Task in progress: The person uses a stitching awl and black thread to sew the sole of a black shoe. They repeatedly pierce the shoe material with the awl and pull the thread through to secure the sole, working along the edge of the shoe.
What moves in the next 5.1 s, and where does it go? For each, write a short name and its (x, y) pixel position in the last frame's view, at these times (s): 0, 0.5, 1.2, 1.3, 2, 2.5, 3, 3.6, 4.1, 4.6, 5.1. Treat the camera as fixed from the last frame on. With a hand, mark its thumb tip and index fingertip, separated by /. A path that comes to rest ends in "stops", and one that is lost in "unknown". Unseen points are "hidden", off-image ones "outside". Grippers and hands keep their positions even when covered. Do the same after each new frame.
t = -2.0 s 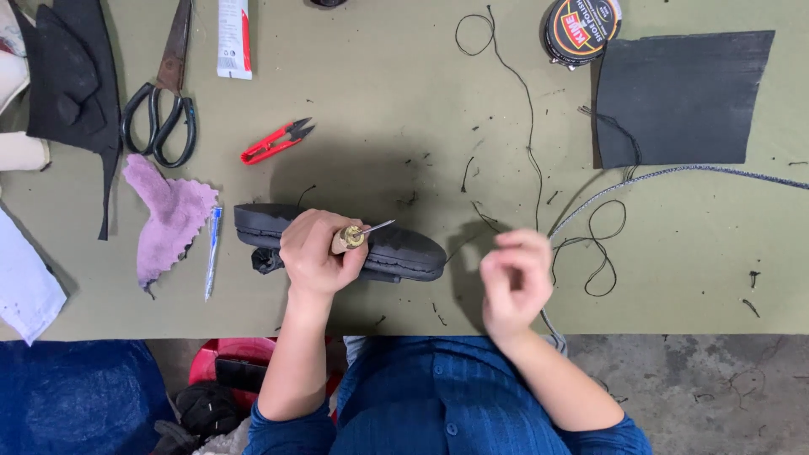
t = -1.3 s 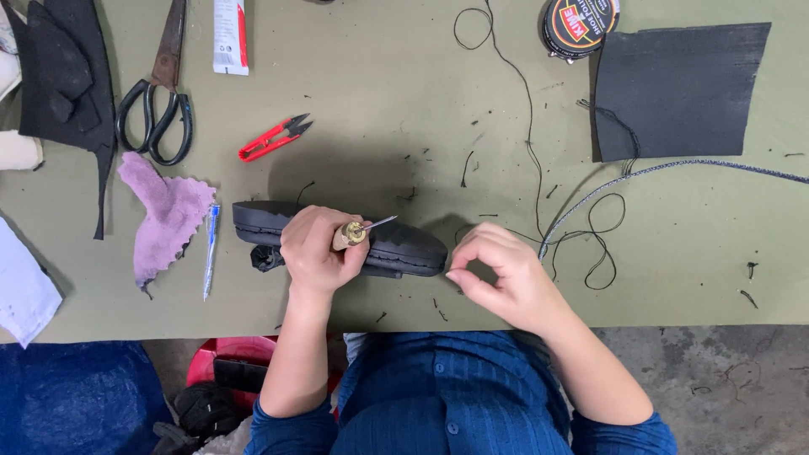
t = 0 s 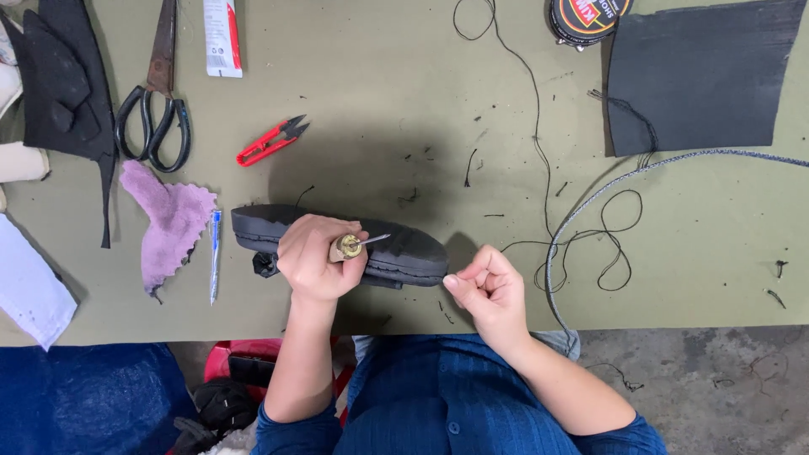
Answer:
black platform sandal: (341, 246) (343, 245) (345, 242) (345, 242) (346, 244) (346, 239) (277, 236) (248, 251) (250, 252) (265, 249) (287, 250)
wooden-handled stitching awl: (350, 245) (347, 248) (345, 249) (345, 249) (347, 248) (349, 237) (159, 252) (118, 242) (119, 240) (141, 231) (167, 227)
black sewing thread: (449, 278) (453, 269) (457, 276) (454, 274) (454, 268) (454, 262) (485, 277) stops
left hand: (358, 230)/(357, 235) (361, 228)/(357, 236) (364, 229)/(356, 235) (367, 228)/(357, 236) (365, 227)/(357, 236) (357, 217)/(361, 230) (185, 222)/(206, 240) (143, 224)/(171, 227) (146, 223)/(168, 228) (174, 215)/(185, 222) (199, 216)/(208, 225)
right hand: (449, 279)/(461, 280) (444, 274)/(454, 272) (456, 279)/(468, 289) (455, 276)/(467, 286) (447, 270)/(457, 280) (446, 266)/(455, 272) (341, 276)/(351, 233) (318, 287)/(325, 257) (318, 299)/(326, 263) (332, 284)/(341, 256) (352, 280)/(358, 255)

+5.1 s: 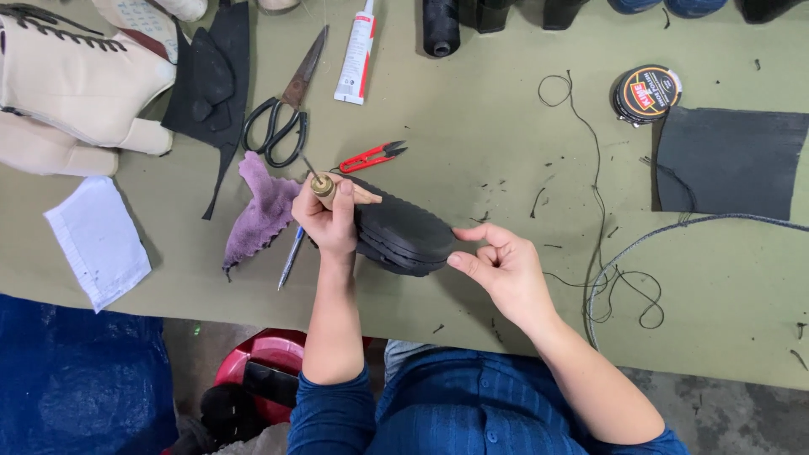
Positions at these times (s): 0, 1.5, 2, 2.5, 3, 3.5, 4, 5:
black platform sandal: (394, 227) (456, 245) (460, 235) (467, 223) (470, 222) stops
wooden-handled stitching awl: (322, 185) (485, 173) (480, 241) (487, 258) (484, 259) (490, 256) (490, 263) (490, 273)
black sewing thread: (564, 282) (595, 244) (559, 248) stops
left hand: (349, 180)/(350, 191) (489, 184)/(473, 181) (479, 259)/(472, 243) (489, 273)/(470, 261) (484, 272)/(471, 256) (491, 267)/(478, 248) (497, 274)/(473, 258) (503, 279)/(470, 268)
right hand: (452, 257)/(456, 240) (702, 280)/(713, 276) (531, 285)/(530, 269) (594, 314)/(594, 312) (535, 269)/(541, 262) (559, 281)/(549, 284) (541, 262)/(543, 250) (539, 271)/(540, 247)

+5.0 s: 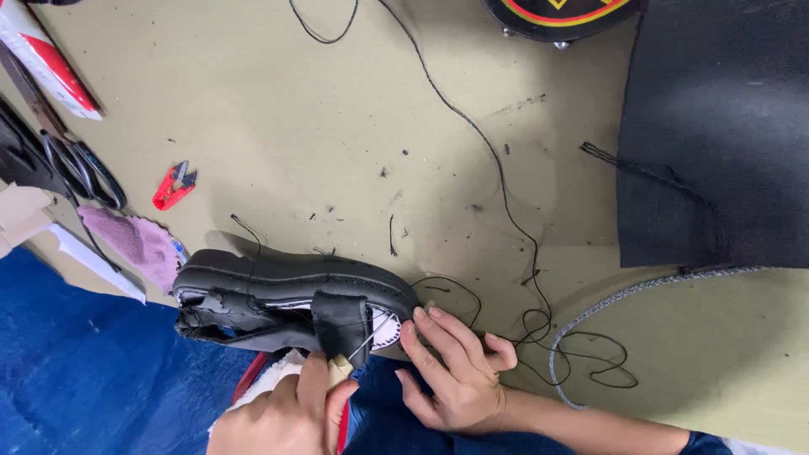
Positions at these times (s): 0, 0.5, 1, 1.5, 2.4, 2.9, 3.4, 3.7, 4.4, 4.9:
black platform sandal: (297, 303) (298, 307) (300, 307) (300, 307) (300, 307) (298, 306) (299, 307) (308, 297) (290, 408) outside
wooden-handled stitching awl: (341, 365) (348, 361) (349, 357) (350, 353) (352, 347) (357, 345) (360, 342) (359, 339) (310, 445) outside
left hand: (352, 382)/(313, 365) (358, 379)/(319, 367) (358, 375)/(327, 354) (358, 371)/(330, 353) (357, 366)/(332, 353) (361, 363)/(336, 352) (365, 359)/(339, 353) (362, 356)/(334, 354) outside/(315, 433) outside/(296, 445)
right hand: (402, 366)/(403, 328) (409, 365)/(406, 327) (413, 365)/(407, 329) (417, 365)/(408, 330) (421, 362)/(406, 330) (421, 361)/(407, 329) (420, 361)/(406, 330) (418, 364)/(405, 332) outside/(295, 424) outside

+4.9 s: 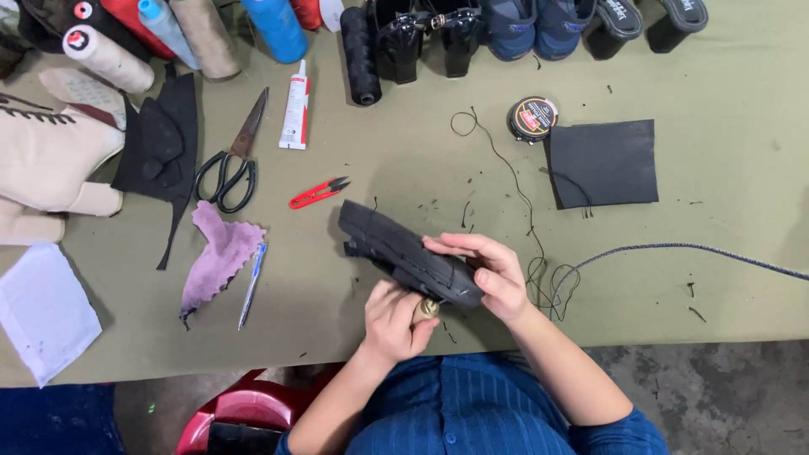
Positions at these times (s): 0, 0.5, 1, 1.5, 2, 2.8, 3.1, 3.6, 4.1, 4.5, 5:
black platform sandal: (407, 257) (405, 252) (410, 246) (417, 239) (416, 237) (415, 234) (416, 231) (410, 225) (408, 222) (409, 229) (419, 226)
wooden-handled stitching awl: (429, 307) (438, 306) (438, 298) (448, 288) (447, 282) (446, 281) (446, 280) (441, 274) (435, 272) (441, 272) (457, 273)
black sewing thread: hidden (489, 265) (525, 264) (513, 231) (497, 242) (499, 244) (503, 238) (495, 229) (491, 227) (508, 230) (542, 225)
left hand: (439, 322)/(426, 298) (446, 319)/(431, 298) (442, 313)/(430, 293) (454, 305)/(440, 287) (454, 299)/(441, 284) (452, 298)/(440, 285) (453, 296)/(441, 283) (444, 291)/(437, 277) (432, 285)/(431, 277) (439, 285)/(436, 279) (454, 282)/(449, 276)
right hand: (480, 278)/(442, 234) (475, 274)/(462, 264) (562, 243)/(564, 269) (549, 233)/(544, 235) (504, 251)/(504, 242) (505, 256)/(502, 243) (508, 250)/(507, 239) (496, 237)/(493, 213) (489, 225)/(495, 220) (519, 230)/(528, 219) (585, 226)/(580, 210)

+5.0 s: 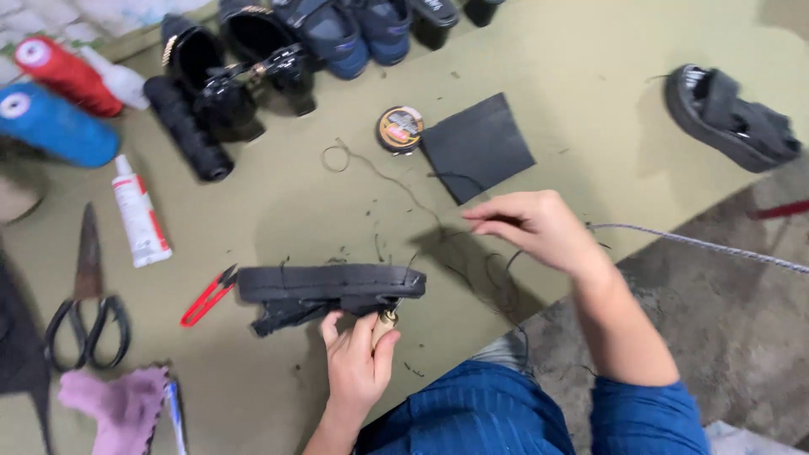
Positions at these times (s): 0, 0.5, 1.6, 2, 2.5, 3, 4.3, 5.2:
black platform sandal: (331, 291) (317, 284) (309, 293) (309, 293) (312, 310) (279, 330) (269, 354) (270, 366)
wooden-handled stitching awl: (388, 317) (373, 316) (365, 324) (364, 326) (351, 335) (325, 345) (302, 370) (300, 391)
black sewing thread: (442, 236) (436, 235) (395, 243) (388, 251) (383, 227) (352, 235) (457, 313) (457, 313)
left hand: (389, 329)/(382, 322) (378, 329)/(371, 326) (372, 341)/(369, 337) (366, 341)/(366, 343) (346, 346)/(367, 354) (317, 363)/(345, 362) (292, 397)/(330, 377) (277, 411)/(331, 416)
right hand: (476, 232)/(465, 217) (452, 221)/(453, 224) (407, 280)/(397, 269) (397, 285)/(396, 272) (390, 282)/(372, 275) (331, 307)/(334, 283) (298, 334)/(297, 294) (297, 338)/(302, 308)

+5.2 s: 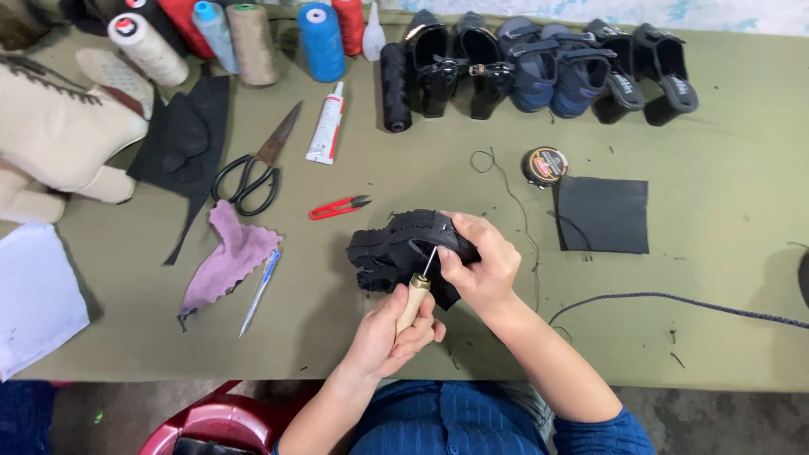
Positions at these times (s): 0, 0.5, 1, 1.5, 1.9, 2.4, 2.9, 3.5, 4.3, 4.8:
black platform sandal: (412, 253) (538, 225) (518, 236) (520, 247) (521, 245) (524, 245) (454, 256) (446, 255) (447, 263) (448, 263)
wooden-handled stitching awl: (420, 283) (547, 253) (516, 268) (513, 283) (508, 286) (510, 290) (481, 292) (463, 304) (458, 307) (458, 310)
black sewing thread: (506, 344) (506, 344) (506, 344) (506, 344) (506, 344) (506, 344) (506, 344) (506, 344) (496, 255) (498, 259)
left hand: (399, 286)/(428, 316) (551, 271)/(531, 265) (512, 278)/(504, 292) (495, 279)/(512, 314) (493, 286)/(510, 312) (496, 288)/(513, 321) (466, 291)/(484, 320) (454, 305)/(470, 327) (455, 313)/(454, 333) (456, 313)/(454, 336)
right hand: (444, 243)/(456, 226) (596, 230)/(620, 212) (556, 238)/(580, 219) (555, 249)/(576, 230) (556, 250)/(574, 230) (560, 250)/(573, 228) (517, 254)/(540, 230) (512, 252)/(542, 225) (511, 272)/(515, 250) (512, 275)/(530, 246)

